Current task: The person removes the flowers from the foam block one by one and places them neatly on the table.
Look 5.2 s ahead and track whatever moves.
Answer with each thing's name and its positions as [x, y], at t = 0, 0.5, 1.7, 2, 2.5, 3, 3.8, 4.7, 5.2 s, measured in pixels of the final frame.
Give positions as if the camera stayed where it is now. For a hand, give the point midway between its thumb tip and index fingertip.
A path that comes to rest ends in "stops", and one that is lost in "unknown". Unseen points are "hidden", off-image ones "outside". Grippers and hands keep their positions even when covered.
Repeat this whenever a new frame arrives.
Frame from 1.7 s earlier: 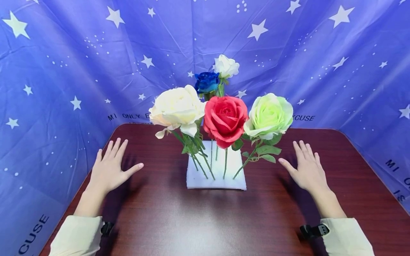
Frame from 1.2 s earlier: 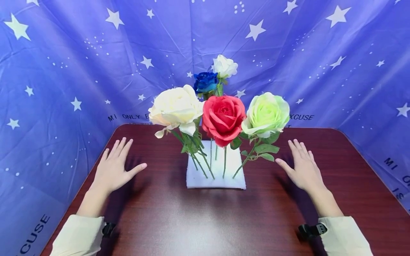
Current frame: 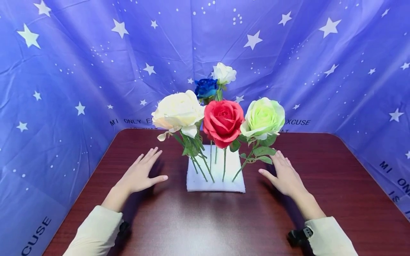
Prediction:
white foam block: [216, 169] [216, 169] [216, 169] [216, 169] [216, 170] [215, 170] [202, 170] [187, 168] [183, 166]
pale green rose: [259, 135] [259, 135] [259, 135] [260, 134] [258, 136] [257, 137] [231, 135] [208, 133] [202, 131]
red rose: [224, 132] [224, 132] [224, 132] [224, 132] [223, 134] [221, 135] [195, 134] [172, 132] [165, 130]
left hand: [166, 165] [174, 167] [195, 173] [199, 172] [203, 172] [202, 173] [190, 173] [175, 172] [171, 170]
right hand: [268, 163] [257, 165] [237, 173] [233, 173] [232, 176] [231, 177] [216, 176] [202, 174] [197, 173]

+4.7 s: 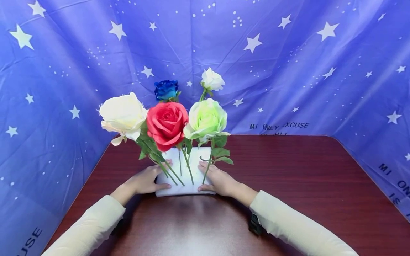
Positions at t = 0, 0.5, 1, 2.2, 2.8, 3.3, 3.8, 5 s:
white foam block: [186, 172] [182, 170] [180, 169] stops
pale green rose: [208, 136] [202, 134] [197, 133] [191, 130] [191, 129] [192, 128] [191, 129] [204, 120]
red rose: [170, 135] [164, 132] [159, 131] [157, 126] stops
left hand: [174, 176] [170, 174] [169, 171] stops

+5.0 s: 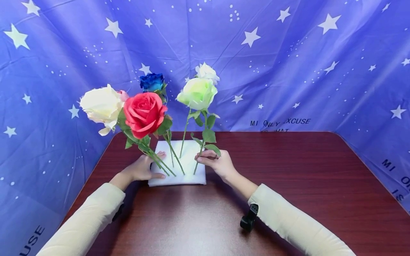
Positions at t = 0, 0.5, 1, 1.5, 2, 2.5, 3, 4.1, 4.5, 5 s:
pale green rose: [202, 117] [216, 113] [228, 113] [228, 116] [229, 114] [237, 119] [239, 121] [235, 120] [230, 128] [229, 135]
right hand: [200, 159] [204, 156] [207, 155] [207, 152] [207, 154] [209, 155] [212, 153] [226, 151] [229, 157] [233, 163]

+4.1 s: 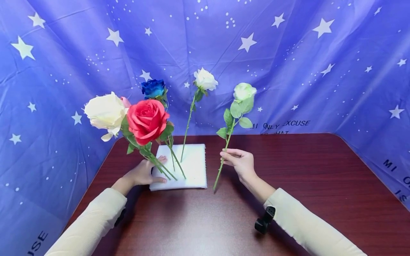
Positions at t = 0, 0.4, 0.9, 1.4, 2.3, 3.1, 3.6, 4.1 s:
pale green rose: [234, 123] [230, 131] [228, 138] [236, 144] [247, 149] [260, 151] [270, 154] [281, 155]
right hand: [225, 153] [228, 159] [233, 165] [242, 170] [252, 174] [266, 172] [277, 175] [287, 176]

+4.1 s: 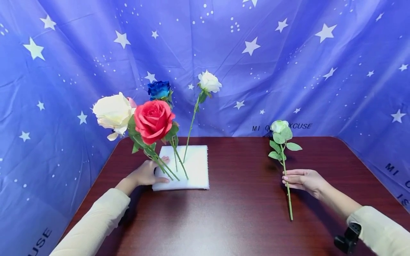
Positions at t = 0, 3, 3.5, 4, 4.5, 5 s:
pale green rose: [283, 156] hidden [308, 161] stops

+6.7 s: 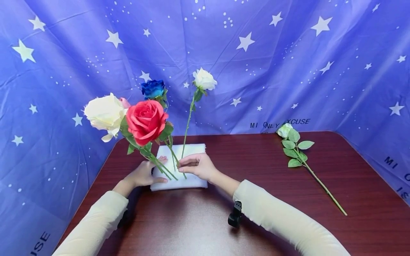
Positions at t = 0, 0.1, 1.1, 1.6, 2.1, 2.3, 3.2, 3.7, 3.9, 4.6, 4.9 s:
red rose: [151, 131] [152, 131] [204, 112] [206, 113] [207, 112] [207, 113] [207, 111] [208, 111] [211, 112] [214, 113] [216, 112]
right hand: [181, 168] [181, 168] [193, 159] [193, 159] [194, 158] [193, 158] [193, 156] [194, 154] [195, 154] stops

